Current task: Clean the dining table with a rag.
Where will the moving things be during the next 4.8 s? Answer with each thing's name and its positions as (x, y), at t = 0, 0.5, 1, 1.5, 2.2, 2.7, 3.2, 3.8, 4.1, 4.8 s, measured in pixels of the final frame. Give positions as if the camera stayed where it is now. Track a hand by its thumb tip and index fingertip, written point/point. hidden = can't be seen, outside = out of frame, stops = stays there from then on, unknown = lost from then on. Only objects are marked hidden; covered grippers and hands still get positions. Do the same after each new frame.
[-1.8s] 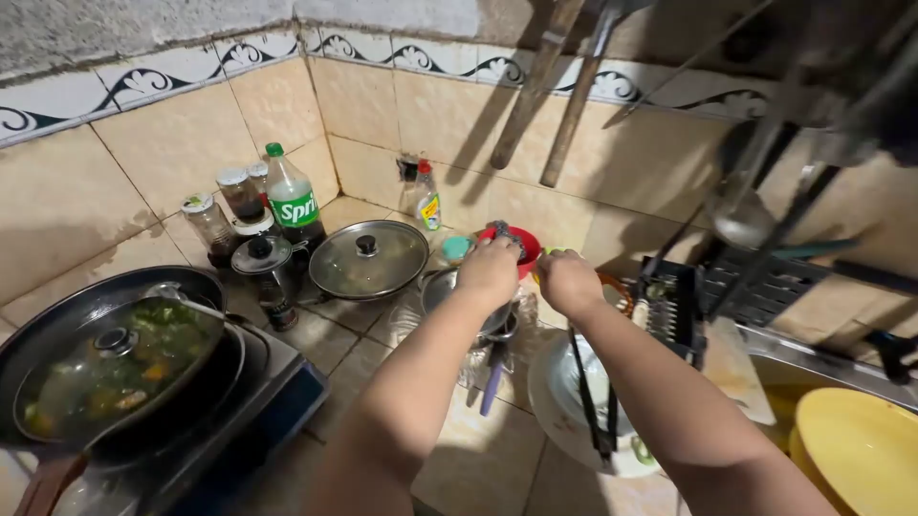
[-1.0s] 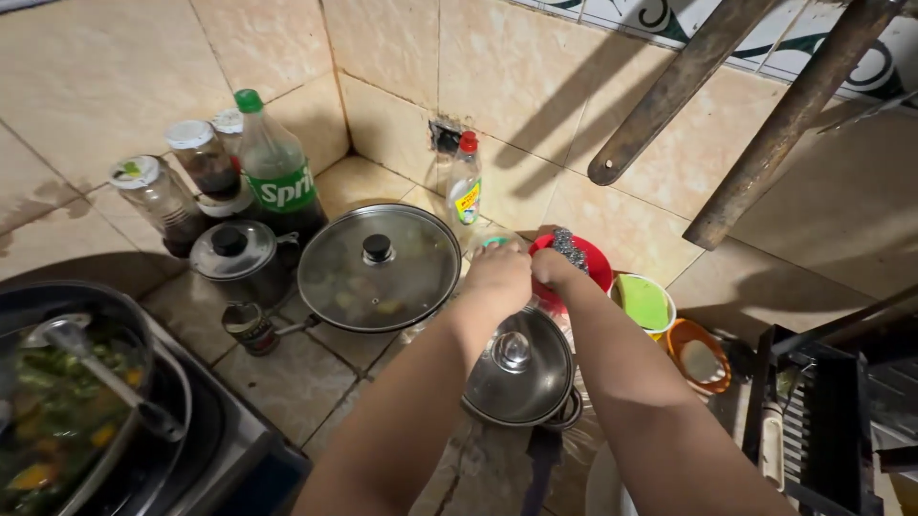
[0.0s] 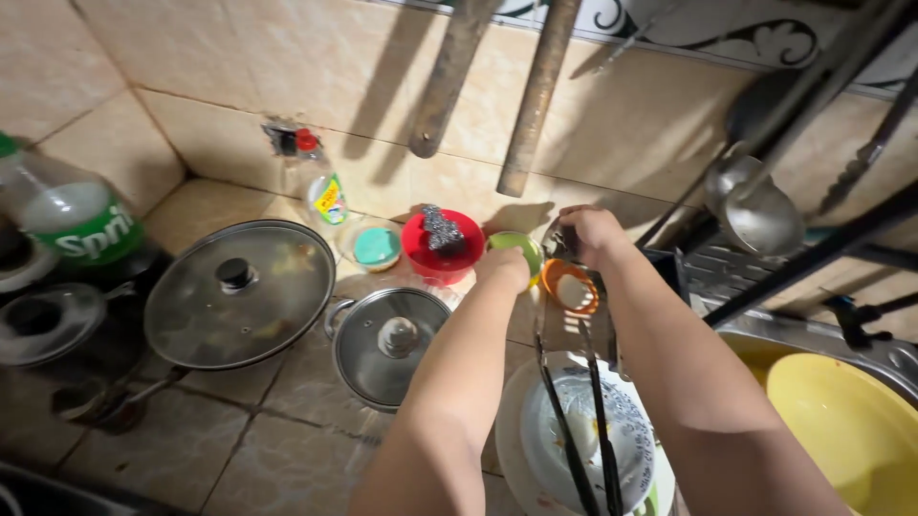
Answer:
patterned gray-green rag: (559, 238) (520, 268) (515, 262) (606, 267) (856, 397) (824, 376) (814, 384) hidden hidden hidden
green scouring pad: (515, 249) (511, 229) (501, 228) (490, 241) stops
black faucet handle: (843, 308) (843, 308) (843, 308) (843, 308) (843, 308) (825, 305) (849, 309) stops
left hand: (517, 246)/(505, 262) (496, 232)/(499, 230) (487, 231)/(488, 229) (505, 266)/(496, 256) (896, 395)/(876, 370) (802, 343)/(800, 317) (815, 345)/(815, 357) (894, 364)/(872, 365) (894, 364)/(874, 362) (894, 365)/(880, 366)
right hand: (560, 218)/(555, 210) (508, 289)/(515, 247) (512, 259)/(505, 249) (643, 239)/(626, 234) (872, 379)/(859, 376) (820, 356)/(831, 344) (821, 350)/(810, 348) (847, 346)/(824, 349) (837, 350)/(832, 340) (861, 344)/(832, 354)

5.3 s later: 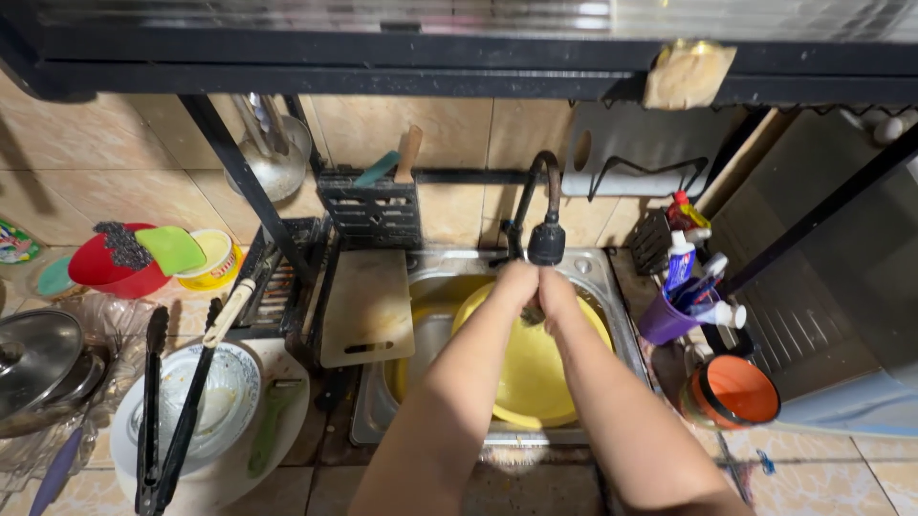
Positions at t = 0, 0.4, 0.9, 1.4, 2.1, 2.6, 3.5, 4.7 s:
patterned gray-green rag: (532, 311) (541, 291) (542, 289) (543, 286) (542, 296) (527, 291) (546, 302) (533, 291)
left hand: (531, 265)/(533, 265) (530, 262)/(537, 271) (570, 275)/(566, 284) (540, 269)/(537, 273) (544, 263)/(535, 273) (518, 274)/(517, 278) (550, 284)/(546, 275) (519, 266)/(532, 273)
right hand: (543, 260)/(532, 266) (561, 259)/(547, 257) (542, 272)/(529, 278) (550, 257)/(545, 263) (552, 262)/(535, 265) (534, 278)/(526, 277) (560, 286)/(545, 303) (536, 265)/(536, 259)

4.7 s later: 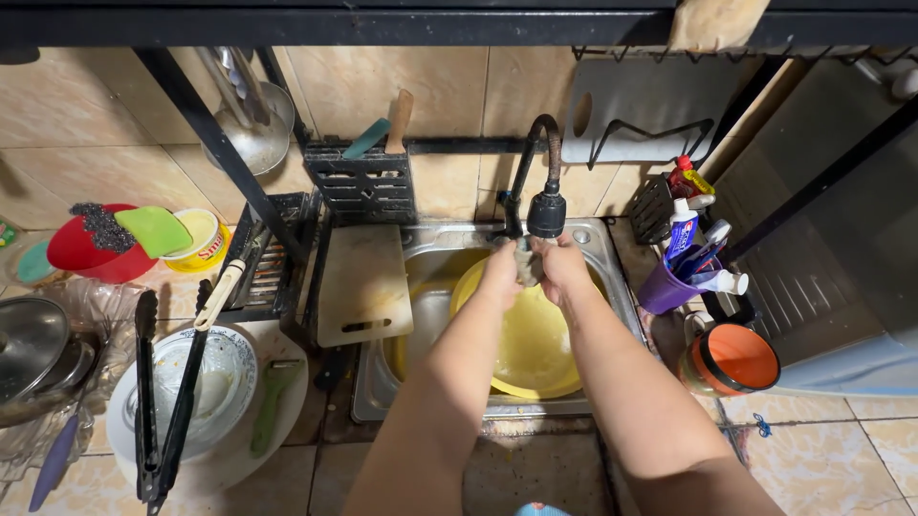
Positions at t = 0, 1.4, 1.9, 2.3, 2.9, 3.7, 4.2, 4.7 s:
patterned gray-green rag: (528, 267) hidden (525, 240) (533, 251) (536, 265) (550, 278) (559, 287) (581, 322)
yellow plastic basin: (526, 322) (526, 322) (526, 322) (528, 324) (488, 312) (464, 295) (508, 334) (500, 342)
left hand: (513, 241)/(527, 248) (555, 237)/(549, 249) (483, 232)/(488, 241) (503, 249)/(501, 246) (488, 254)/(491, 229) (519, 262)/(517, 254) (459, 320)/(456, 318) (540, 318)/(531, 307)
right hand: (530, 241)/(531, 234) (555, 231)/(539, 237) (519, 227)/(517, 246) (525, 241)/(526, 263) (528, 257)/(534, 273) (505, 291)/(515, 286) (547, 298)/(567, 273) (580, 311)/(582, 301)

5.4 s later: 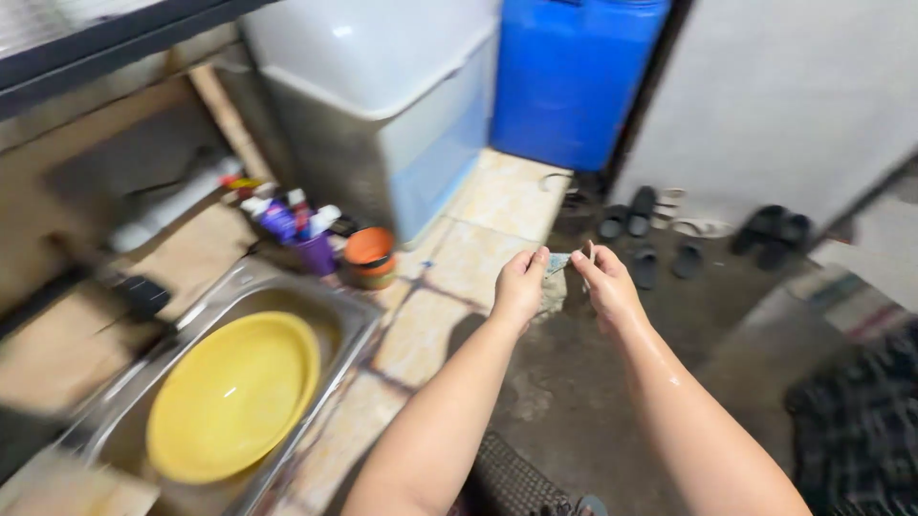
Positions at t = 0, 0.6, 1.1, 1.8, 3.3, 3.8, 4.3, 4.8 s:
patterned gray-green rag: (552, 284) (786, 241) outside outside outside outside outside outside
left hand: (545, 248)/(553, 263) (892, 278)/(872, 277) outside outside outside outside outside outside
right hand: (576, 255)/(575, 256) (841, 277)/(811, 283) outside outside outside outside outside outside

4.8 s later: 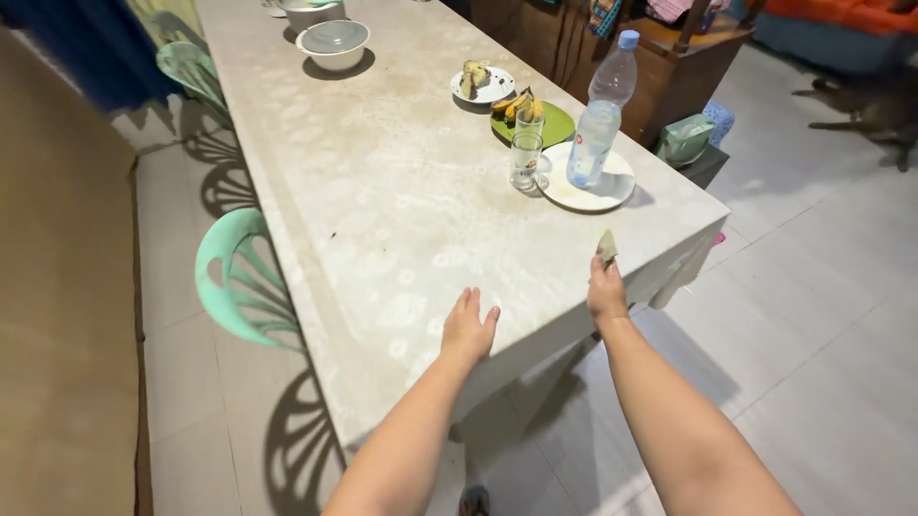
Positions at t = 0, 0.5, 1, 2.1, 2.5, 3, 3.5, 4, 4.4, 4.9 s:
patterned gray-green rag: (607, 249) (584, 261) (548, 283) (587, 257) (626, 240) (585, 255) (544, 268) (550, 288) (518, 274) (502, 275)
left hand: (498, 314)/(475, 291) (513, 278)/(494, 264) (522, 250)/(503, 242) (512, 260)/(502, 250) (476, 272)/(464, 259) (397, 309)/(384, 291) (387, 317)/(376, 300) (387, 318)/(375, 302) (391, 317)/(378, 302) (475, 343)/(453, 302)
right hand: (601, 257)/(600, 247) (570, 282)/(557, 256) (559, 268)/(553, 271) (569, 261)/(577, 240) (593, 245)/(609, 229) (552, 257)/(567, 241) (531, 276)/(524, 264) (530, 296)/(542, 276) (506, 291)/(511, 270) (493, 292)/(495, 271)

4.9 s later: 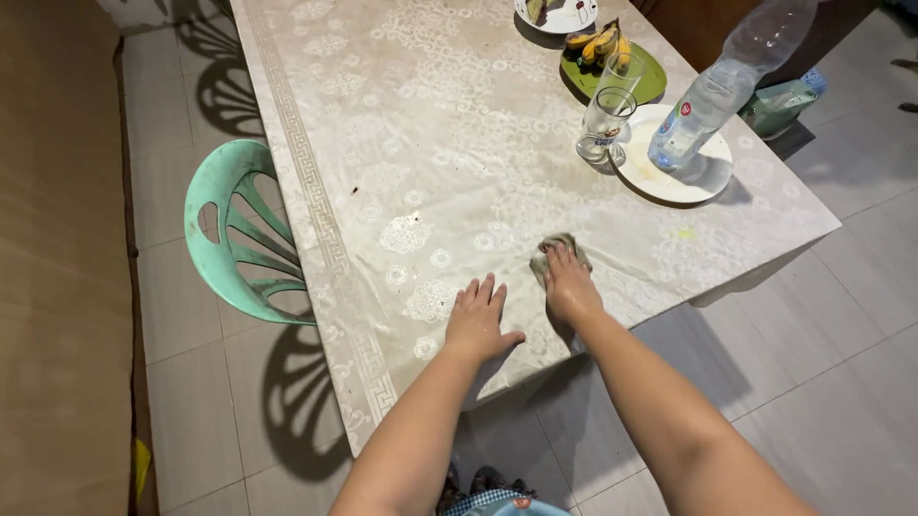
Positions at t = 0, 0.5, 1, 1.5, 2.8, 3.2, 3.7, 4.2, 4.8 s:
patterned gray-green rag: (559, 257) (560, 266) (561, 278) (481, 290) (552, 350) (520, 351) (505, 306) (340, 165) (370, 199)
left hand: (524, 339)/(501, 284) (521, 346)/(499, 284) (493, 319)/(487, 284) (373, 265)/(377, 242) (373, 293)/(375, 247) (373, 297)/(378, 250) (327, 242)/(345, 207) (301, 173)/(314, 146) (301, 201)/(321, 169)
right hand: (547, 275)/(552, 249) (547, 285)/(550, 260) (530, 300)/(549, 273) (463, 297)/(477, 283) (523, 348)/(559, 339) (484, 360)/(510, 342) (480, 304)/(513, 295) (328, 169)/(346, 162) (349, 215)/(358, 202)

